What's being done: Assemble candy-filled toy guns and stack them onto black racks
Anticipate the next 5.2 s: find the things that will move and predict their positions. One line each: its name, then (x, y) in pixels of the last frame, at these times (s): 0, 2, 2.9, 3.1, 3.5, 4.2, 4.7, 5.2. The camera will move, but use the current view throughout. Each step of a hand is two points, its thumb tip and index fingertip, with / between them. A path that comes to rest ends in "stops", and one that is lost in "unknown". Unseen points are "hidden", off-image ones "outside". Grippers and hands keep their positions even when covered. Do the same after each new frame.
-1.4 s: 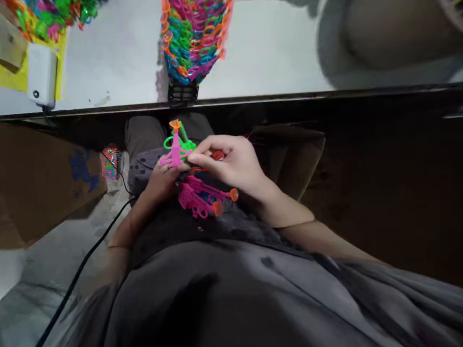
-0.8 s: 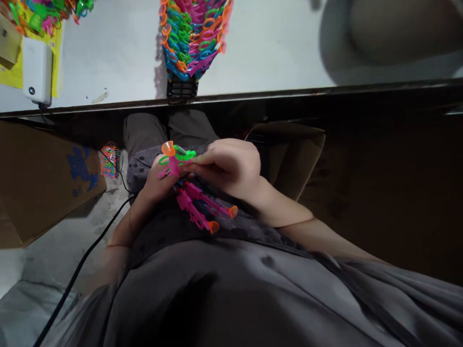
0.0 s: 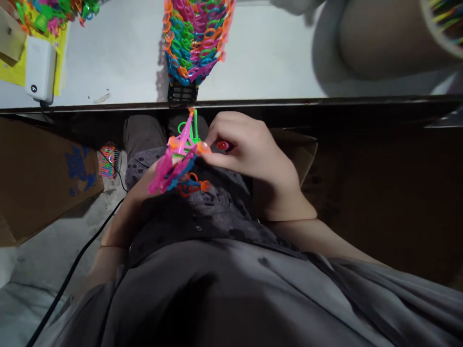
green and pink toy gun: (188, 138) (169, 151) (175, 135) (176, 131) (178, 129) (173, 131) (168, 129) (166, 129)
pink toy gun: (162, 173) (118, 140) (172, 175) (180, 180) (177, 183) (135, 159) (130, 157) (138, 158)
pink and blue toy gun: (179, 170) (132, 137) (186, 167) (195, 172) (190, 176) (150, 149) (145, 146) (149, 144)
orange and blue toy gun: (192, 185) (155, 175) (195, 180) (202, 181) (196, 167) (173, 150) (171, 148) (171, 147)
pink and yellow candy tube: (223, 146) hidden hidden hidden (207, 130) (199, 134) (198, 137) (189, 141)
left hand: (187, 174)/(186, 172) (165, 158)/(157, 176) unknown
right hand: (199, 153)/(199, 149) (187, 151)/(176, 150) (202, 126)/(186, 120) (187, 138)/(181, 139) (184, 130)/(186, 134) (193, 136)/(191, 136) (188, 144)/(191, 137) (184, 144)/(184, 142)

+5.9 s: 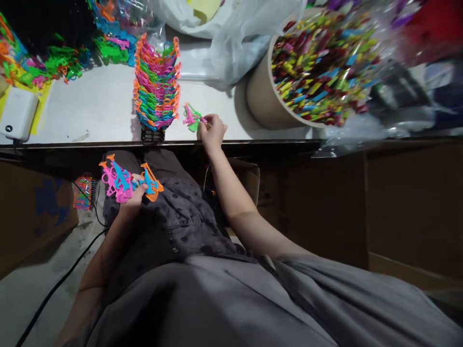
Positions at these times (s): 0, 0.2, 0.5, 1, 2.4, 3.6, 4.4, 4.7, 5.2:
pink toy gun: (114, 183) (119, 180) (127, 176) (119, 182) (120, 186) (126, 118) stops
pink and blue toy gun: (122, 179) (126, 173) (134, 170) (125, 174) (126, 179) (102, 106) (144, 139) (148, 134) (155, 130)
orange and blue toy gun: (151, 183) (151, 182) (156, 178) (150, 179) (147, 188) (190, 136) (179, 137) (179, 133) (179, 127)
pink and yellow candy tube: (205, 122) (200, 132) stops
blue and red candy tubes: hidden hidden hidden (234, 133) (163, 185) (184, 143) hidden hidden hidden
left hand: (145, 182)/(142, 182) (146, 181)/(142, 183) (152, 180)/(148, 176) (149, 180)/(150, 175) (147, 185)/(148, 181) (121, 118)/(111, 112) (145, 139)/(143, 138) (148, 136)/(144, 136) (153, 132)/(150, 129)
right hand: (204, 120)/(204, 118) (242, 107)/(240, 103) (299, 105)/(297, 101) (233, 134)/(240, 128) (168, 195)/(164, 198) (172, 138)/(176, 138) (163, 139)/(165, 135) unknown

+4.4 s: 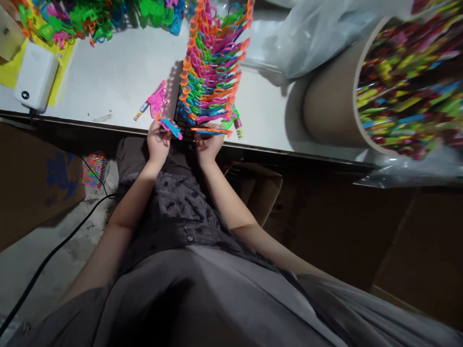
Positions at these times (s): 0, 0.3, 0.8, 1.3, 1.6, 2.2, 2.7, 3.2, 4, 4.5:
pink and blue toy gun: (171, 128) (176, 123) (186, 119) (196, 124) (197, 123) (200, 121) (199, 120) (191, 124) hidden hidden
orange and blue toy gun: (211, 131) (211, 127) (213, 119) (218, 121) (223, 120) (226, 118) (225, 118) (215, 123) hidden hidden
black rack of stacked toy guns: (213, 69) (213, 69) (211, 66) (216, 72) (218, 74) (218, 87) (221, 92) (218, 72) (210, 73) (209, 74)
left hand: (172, 129)/(170, 127) (175, 124)/(171, 124) (182, 121)/(180, 117) (188, 123)/(187, 117) (190, 124)/(189, 117) (190, 126)/(192, 115) (190, 126)/(192, 117) (186, 126)/(183, 116) (181, 125)/(180, 119) (130, 114)/(132, 108)

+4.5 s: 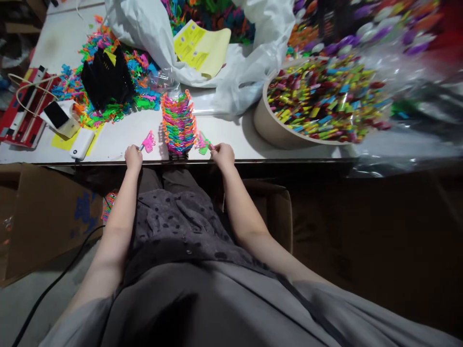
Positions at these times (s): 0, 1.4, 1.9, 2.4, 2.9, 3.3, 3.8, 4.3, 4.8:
green and pink toy gun: (203, 144) (196, 150) (191, 151) (194, 153) (203, 151) (203, 148) hidden hidden hidden
pink toy gun: (148, 143) (170, 154) (174, 153) (179, 155) (187, 155) (187, 153) hidden hidden hidden
black rack of stacked toy guns: (179, 125) (179, 125) (182, 125) (184, 123) (189, 126) (187, 124) (189, 131) (190, 130) (179, 127)
left hand: (138, 153)/(139, 150) (172, 159)/(171, 156) (176, 157)/(170, 152) (178, 157)/(172, 156) (186, 156)/(180, 155) (188, 157)/(181, 157) (192, 163)/(187, 162) (192, 163)/(187, 162) (175, 159)/(171, 158)
right hand: (214, 151)/(214, 150) (189, 158)/(193, 155) (186, 158)/(191, 154) (189, 157)/(193, 156) (196, 155)/(200, 153) (198, 159)/(200, 157) (192, 165)/(193, 165) stops

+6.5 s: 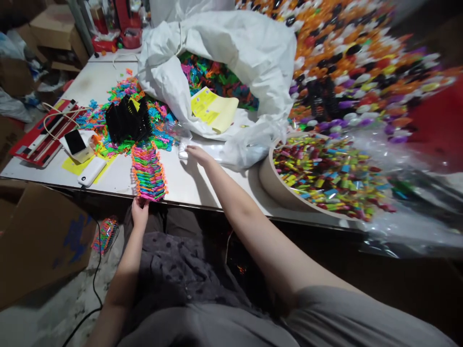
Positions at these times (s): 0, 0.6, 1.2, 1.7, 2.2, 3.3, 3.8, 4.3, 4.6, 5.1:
clear plastic bag: (177, 135) (205, 183) (204, 238) (192, 237) (204, 242) (211, 230) (200, 218) (188, 224) (184, 225) (151, 239)
left hand: (147, 202)/(143, 198) (184, 231)/(187, 229) (199, 234)/(202, 233) (169, 223)/(174, 232) (163, 227)/(164, 229) (181, 232)/(178, 232) (178, 224)/(173, 220) (152, 222)/(150, 220) (143, 220)/(144, 221) (186, 277)/(182, 246)
right hand: (187, 148)/(185, 146) (227, 191)/(221, 184) (217, 233)/(210, 245) (212, 224)/(212, 223) (233, 232)/(234, 222) (248, 218)/(252, 218) (222, 210)/(232, 198) (219, 210)/(221, 213) (218, 206)/(228, 215) (164, 266)/(174, 265)

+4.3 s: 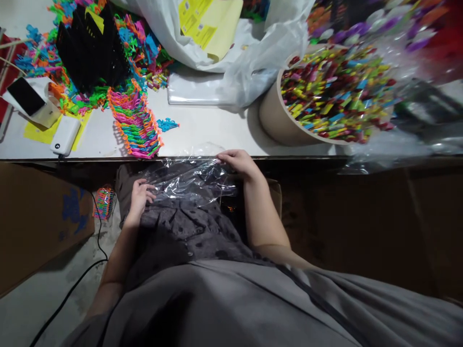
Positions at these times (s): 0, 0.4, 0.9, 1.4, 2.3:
clear plastic bag: (187, 175) (183, 176) (153, 194) (127, 176) (106, 49)
left hand: (147, 183)/(145, 182) (138, 183)/(139, 183) (193, 225)/(185, 198) unknown
right hand: (216, 156)/(218, 159) (216, 151)/(227, 159) (170, 220)/(179, 217) (167, 166)/(188, 169) (138, 72)/(128, 72)

